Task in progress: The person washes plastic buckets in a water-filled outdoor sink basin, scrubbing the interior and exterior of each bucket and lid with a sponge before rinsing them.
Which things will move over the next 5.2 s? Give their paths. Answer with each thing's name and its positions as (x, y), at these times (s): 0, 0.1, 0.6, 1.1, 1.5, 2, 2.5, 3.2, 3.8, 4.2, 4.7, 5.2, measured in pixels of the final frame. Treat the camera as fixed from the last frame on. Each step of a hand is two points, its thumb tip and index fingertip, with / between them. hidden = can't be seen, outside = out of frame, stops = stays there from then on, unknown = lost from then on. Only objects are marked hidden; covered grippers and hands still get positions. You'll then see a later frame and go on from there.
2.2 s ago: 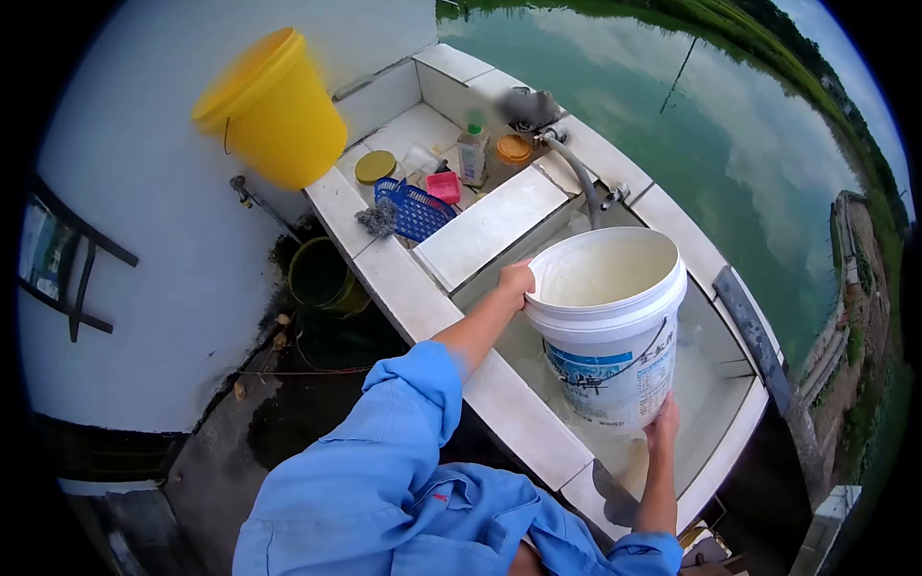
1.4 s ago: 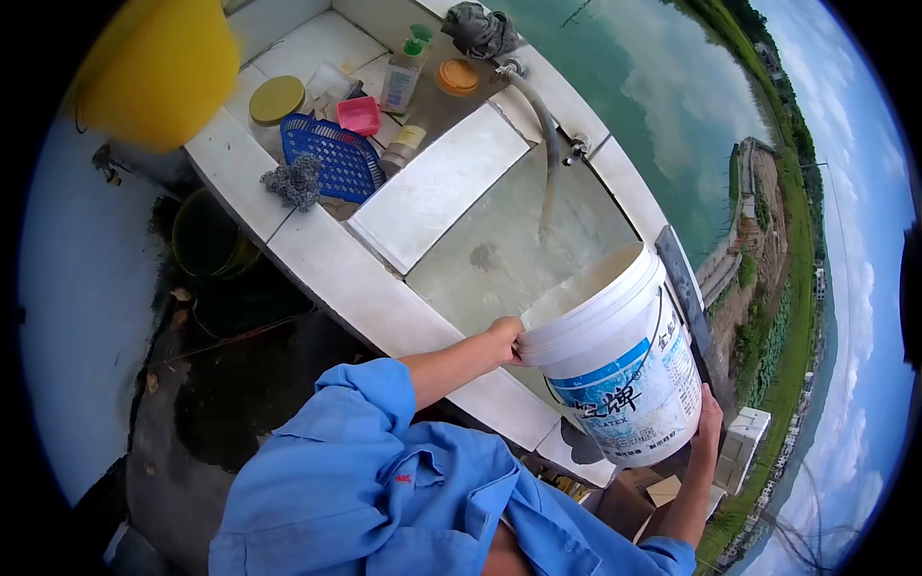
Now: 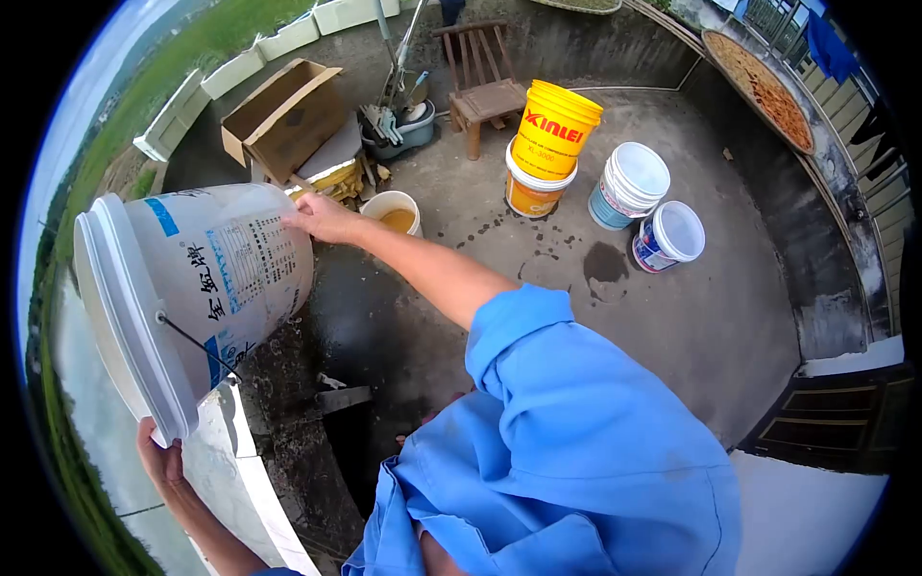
white bucket with light blue label: (194, 295) (239, 242) (443, 198) (478, 216) (493, 230) stops
white bucket with dark blue and red label: (668, 238) (668, 238) (668, 238) (668, 238) (668, 238) (670, 238) (667, 246) (408, 347) (161, 530) (179, 507) (190, 464) (206, 489)
left hand: (150, 417)/(152, 403) (185, 348)/(186, 328) (416, 214)/(415, 220) (472, 230)/(477, 232) (494, 253)/(497, 261) (612, 368)/(603, 374) (660, 311)/(647, 303) (518, 414)/(454, 446) (229, 533)/(216, 531) (236, 523)/(230, 518) (246, 478)/(246, 471) (249, 507)/(251, 498)
right hand: (278, 223)/(292, 213) (369, 208)/(381, 193) (702, 382)/(698, 384) (698, 335)/(695, 338) (688, 294)/(686, 299) (669, 270)/(665, 274) (695, 268)/(689, 270) (540, 283)/(503, 244) (143, 505)/(137, 480) (181, 519)/(172, 494) (219, 530)/(214, 515) (234, 541)/(233, 536)

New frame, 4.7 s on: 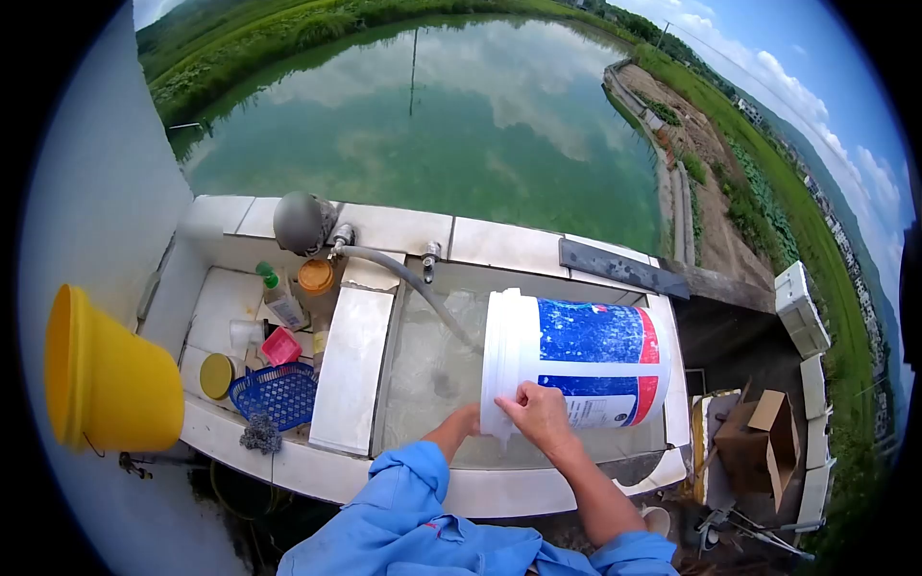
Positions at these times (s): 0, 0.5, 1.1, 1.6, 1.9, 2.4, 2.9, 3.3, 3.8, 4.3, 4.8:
white bucket with dark blue and red label: (572, 364) (535, 372) (531, 386) (581, 375) (568, 384) (567, 383) (570, 379) (558, 384) (576, 379) (580, 367) (565, 363)
tan loofah sponge: (623, 404) (623, 404) (623, 404) (617, 402) (626, 348) (609, 350) (538, 351) (623, 347) (622, 337) (519, 320) (532, 331)
left hand: (514, 404)/(520, 406) (477, 389)/(484, 391) (467, 371)/(473, 374) (528, 373)/(490, 332) (521, 348)/(488, 326) (518, 373)/(485, 356) (509, 388)/(481, 357) (491, 423)/(460, 397) (520, 386)/(485, 364) (535, 368)/(504, 344) (522, 405)/(492, 376)
right hand: (499, 401)/(521, 404) (464, 393)/(468, 388) (629, 390)/(628, 377) (605, 382)/(603, 372) (624, 350)/(625, 336) (607, 353)/(613, 337) (527, 365)/(533, 344) (621, 340)/(616, 343) (629, 325)/(623, 323) (511, 324)/(517, 313) (491, 392)/(483, 377)

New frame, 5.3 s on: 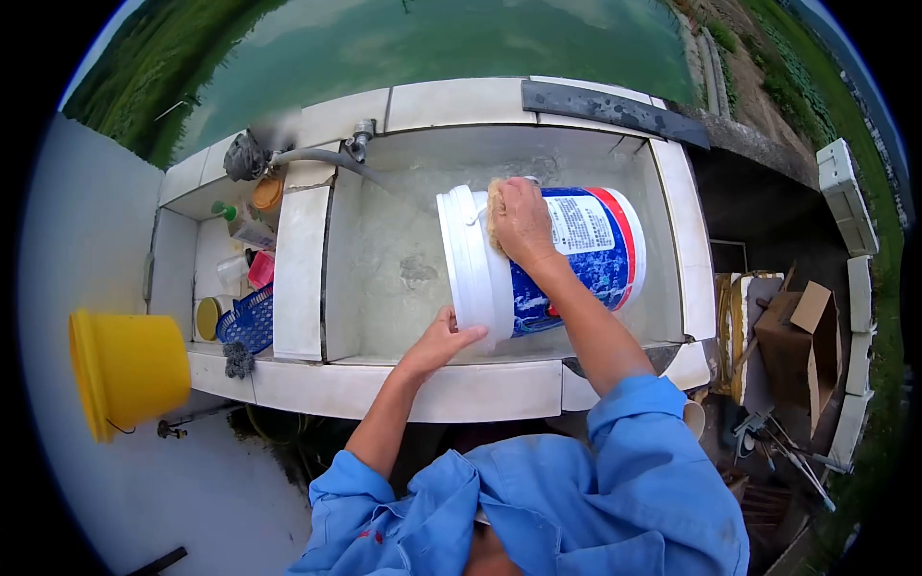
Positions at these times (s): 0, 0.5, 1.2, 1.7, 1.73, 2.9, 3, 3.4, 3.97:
white bucket with dark blue and red label: (542, 262) (553, 269) (548, 265) (553, 259) (554, 260) (524, 260) (525, 262) (529, 265) (522, 269)
tan loofah sponge: (496, 213) (638, 220) (567, 230) (483, 245) (463, 249) hidden hidden (656, 243) (450, 186)
left hand: (480, 326)/(453, 300) (513, 228)/(446, 186) (463, 249)/(449, 241) (443, 251)/(459, 265) (441, 252)/(456, 266) (402, 274)/(410, 281) (405, 285)/(395, 284) (461, 260)/(425, 241) (465, 323)/(437, 307)
right hand: (498, 203)/(500, 186) (645, 210)/(644, 195) (618, 238)/(610, 238) (490, 263)/(488, 231) (482, 265)/(479, 234) (605, 272)/(609, 262) (598, 273)/(605, 256) (653, 241)/(656, 221) (447, 180)/(459, 185)

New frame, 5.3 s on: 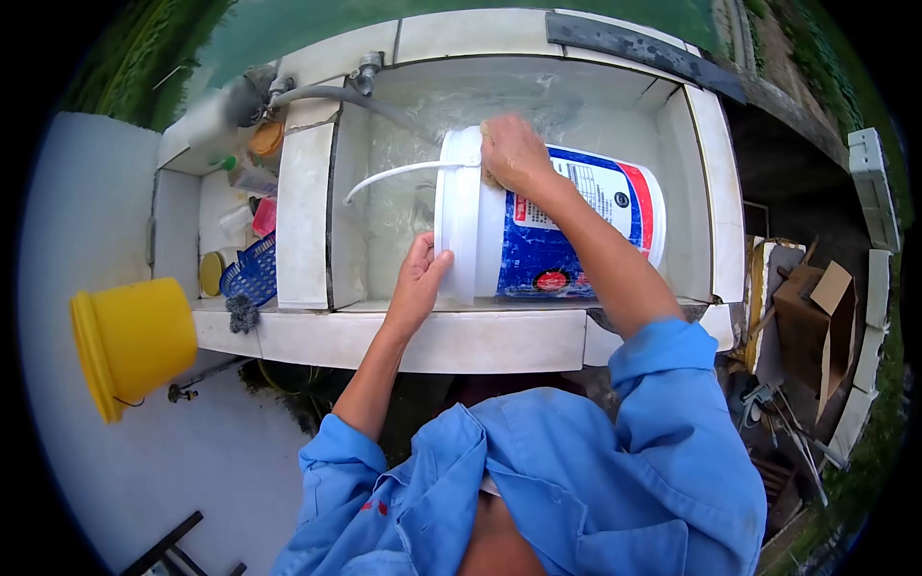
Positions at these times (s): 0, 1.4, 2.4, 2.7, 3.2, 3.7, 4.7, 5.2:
white bucket with dark blue and red label: (549, 220) (565, 211) (569, 188) (546, 192) (572, 186) (585, 179) (534, 185) (512, 173)
tan loofah sponge: (491, 158) (647, 134) (652, 255) (653, 240) (620, 140) (695, 279) (729, 210) (408, 145)
left hand: (450, 251)/(451, 235) (492, 178)/(471, 170) (510, 186)/(473, 161) (562, 178)/(522, 148) (483, 106)/(485, 105) (476, 156)/(499, 168) (404, 178)/(434, 179) (394, 190)/(421, 187)
right hand: (488, 144)/(492, 134) (664, 136)/(652, 126) (657, 243)/(658, 214) (653, 199)/(647, 179) (564, 104)/(580, 83) (704, 249)/(717, 236) (731, 137)/(739, 160) (416, 139)/(414, 129)

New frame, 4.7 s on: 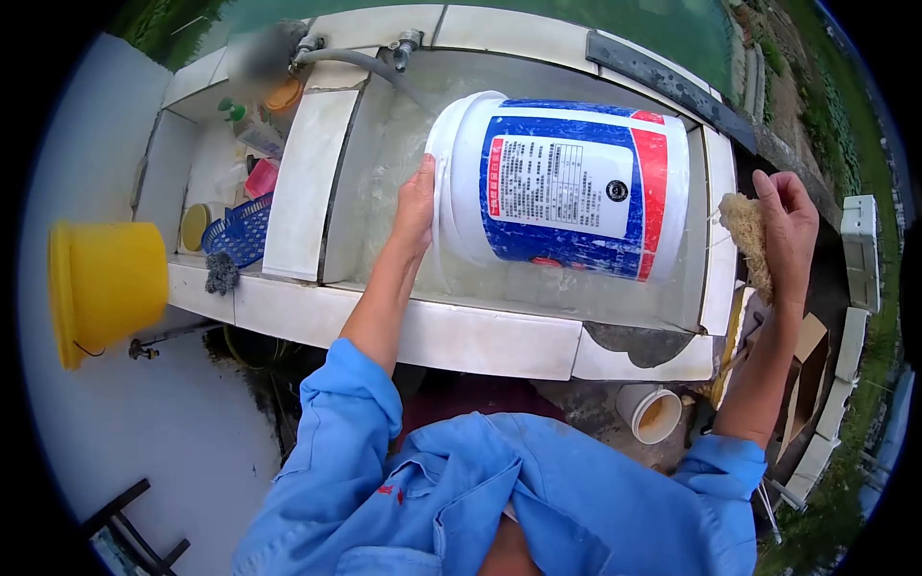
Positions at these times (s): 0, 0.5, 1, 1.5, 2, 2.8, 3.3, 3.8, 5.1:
white bucket with dark blue and red label: (556, 189) (539, 172) (534, 187) (536, 158) (544, 164) (585, 177) (573, 177) (577, 180) (583, 204)
tan loofah sponge: (746, 239) (438, 124) (442, 194) (502, 171) (528, 182) (697, 236) (692, 261) (549, 143) (577, 308)
left hand: (428, 155)/(456, 164) (413, 166)/(440, 170) (409, 169)/(437, 176) (439, 181)/(460, 186) (450, 183)/(469, 188) (484, 143)/(487, 155) (476, 136)/(464, 153) (487, 103)/(479, 129) (493, 154)/(475, 156)
right hand: (758, 173)/(761, 195) (448, 119)/(448, 109) (460, 210)/(444, 189) (513, 206)/(497, 164) (543, 205)/(528, 167) (712, 243)/(712, 220) (702, 264)/(701, 251) (560, 171)/(558, 139) (591, 319)/(587, 313)

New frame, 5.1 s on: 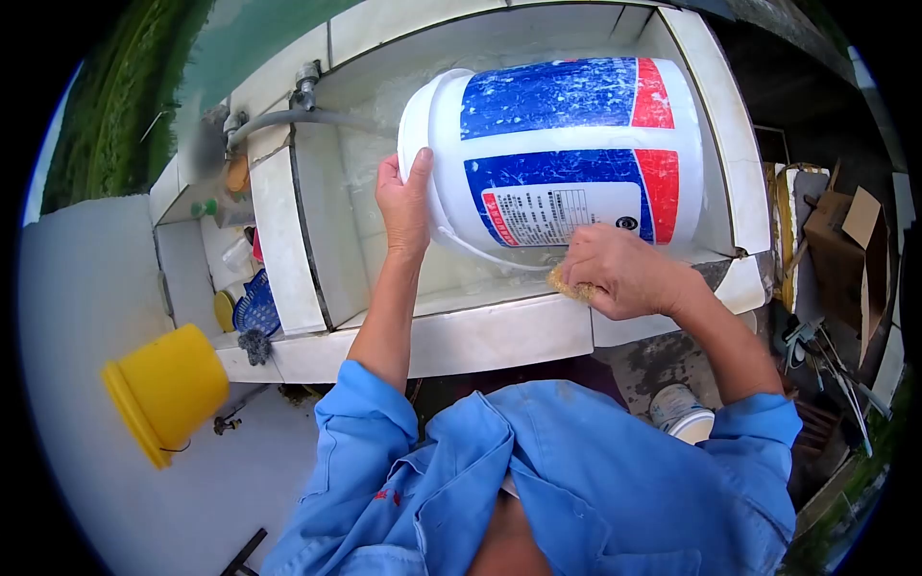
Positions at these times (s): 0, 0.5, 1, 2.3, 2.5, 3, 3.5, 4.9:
white bucket with dark blue and red label: (550, 156) (537, 151) (517, 129) (519, 163) (534, 157) (509, 157) (541, 141) (549, 160)
tan loofah sponge: (571, 282) (577, 287) (590, 213) (658, 138) (587, 163) (643, 94) (696, 138) hidden
left hand: (424, 151)/(416, 155) (455, 251)/(442, 233) (368, 170)/(405, 154) (453, 202)/(450, 195) (471, 203)/(471, 186) (430, 206)/(430, 172) (413, 171)/(412, 146) (498, 115)/(525, 47)
right hand: (591, 290)/(584, 284) (596, 293)/(595, 292) (595, 215)/(592, 217) (685, 115)/(660, 93) (588, 159)/(591, 122) (629, 125)/(646, 71) (676, 144)/(683, 114) (510, 151)/(508, 141)

